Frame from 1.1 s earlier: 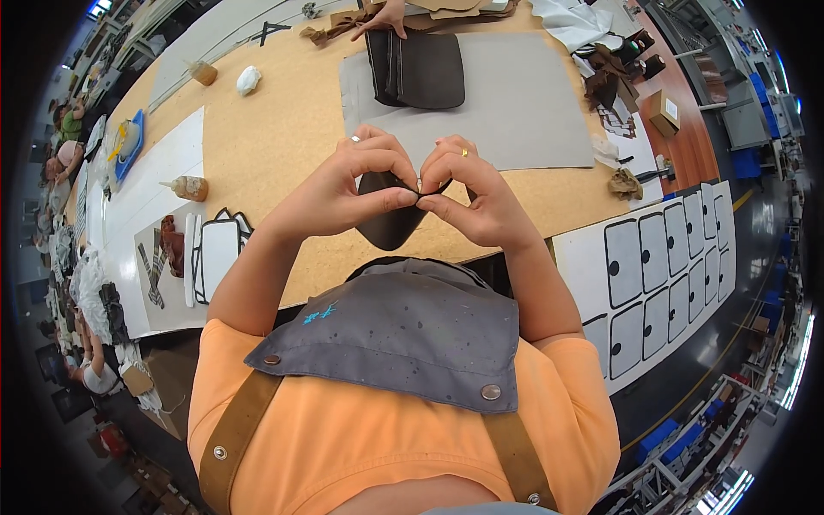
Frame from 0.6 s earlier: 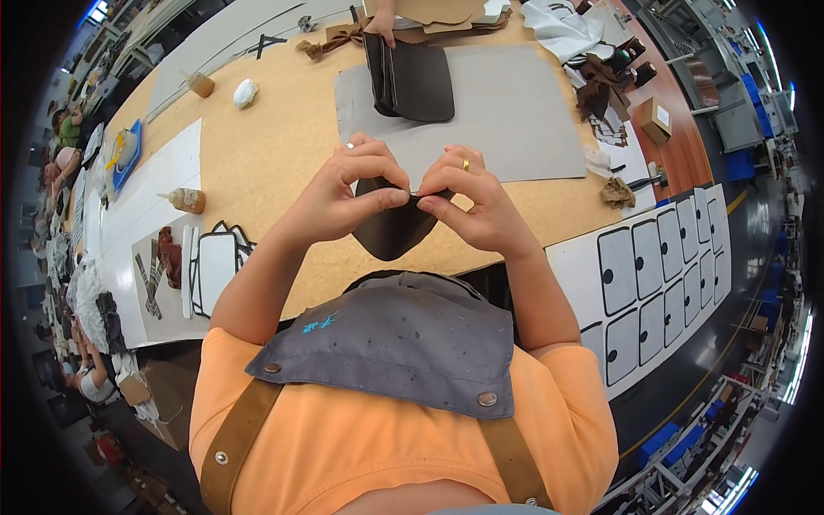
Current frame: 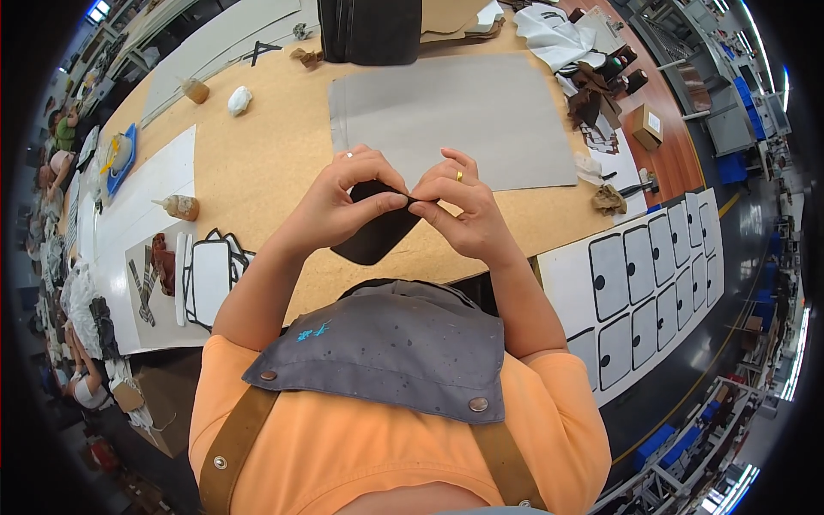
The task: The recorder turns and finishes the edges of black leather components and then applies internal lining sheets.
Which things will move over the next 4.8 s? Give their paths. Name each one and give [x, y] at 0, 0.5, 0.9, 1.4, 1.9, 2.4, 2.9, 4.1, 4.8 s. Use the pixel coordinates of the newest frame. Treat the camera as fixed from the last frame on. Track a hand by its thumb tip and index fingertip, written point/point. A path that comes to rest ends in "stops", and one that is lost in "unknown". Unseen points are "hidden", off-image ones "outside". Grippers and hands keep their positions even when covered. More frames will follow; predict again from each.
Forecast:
black leather panel: [379, 227] [382, 225] [382, 236] [389, 233] [390, 248] [389, 243] [378, 236] [396, 160] [417, 138]
left hand: [398, 203]/[393, 197] [396, 207]/[396, 201] [403, 208]/[405, 208] [389, 210]/[387, 196] [403, 231]/[399, 223] [397, 219]/[391, 220] [394, 219]/[395, 212] [345, 145]/[351, 137] [338, 209]/[323, 192]
right hand: [414, 209]/[416, 207] [409, 213]/[414, 212] [414, 217]/[423, 225] [426, 221]/[427, 218] [416, 232]/[418, 230] [428, 217]/[427, 210] [416, 223]/[421, 220] [444, 157]/[448, 150] [434, 144]/[446, 133]

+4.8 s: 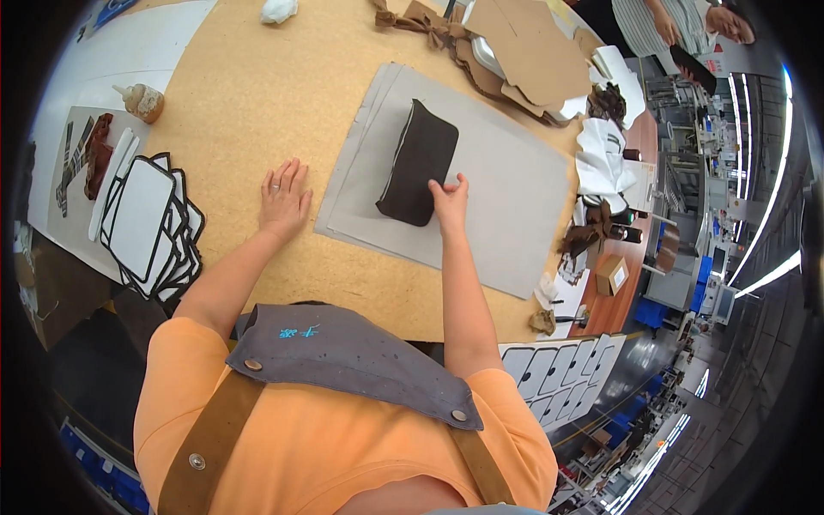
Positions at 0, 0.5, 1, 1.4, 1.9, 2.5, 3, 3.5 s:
black leather panel: [418, 164] [385, 143] [598, 51] [593, 33] hidden hidden hidden hidden
white-backed panel with black border: [139, 216] [139, 216] [139, 216] [139, 216] [139, 216] [136, 226] [86, 284] [298, 260]
left hand: [304, 196]/[298, 168] [301, 200]/[296, 171] [299, 210]/[292, 182] [312, 206]/[305, 179] [262, 186]/[252, 165] [158, 194]/[150, 192] [103, 224]/[67, 214] [240, 237]/[260, 238]
right hand: [431, 182]/[447, 175] [418, 140]/[425, 139] [605, 74]/[605, 72] [611, 51]/[601, 46] [509, 153]/[502, 151] [427, 297]/[421, 293] [395, 328]/[391, 322] [341, 422]/[338, 420]

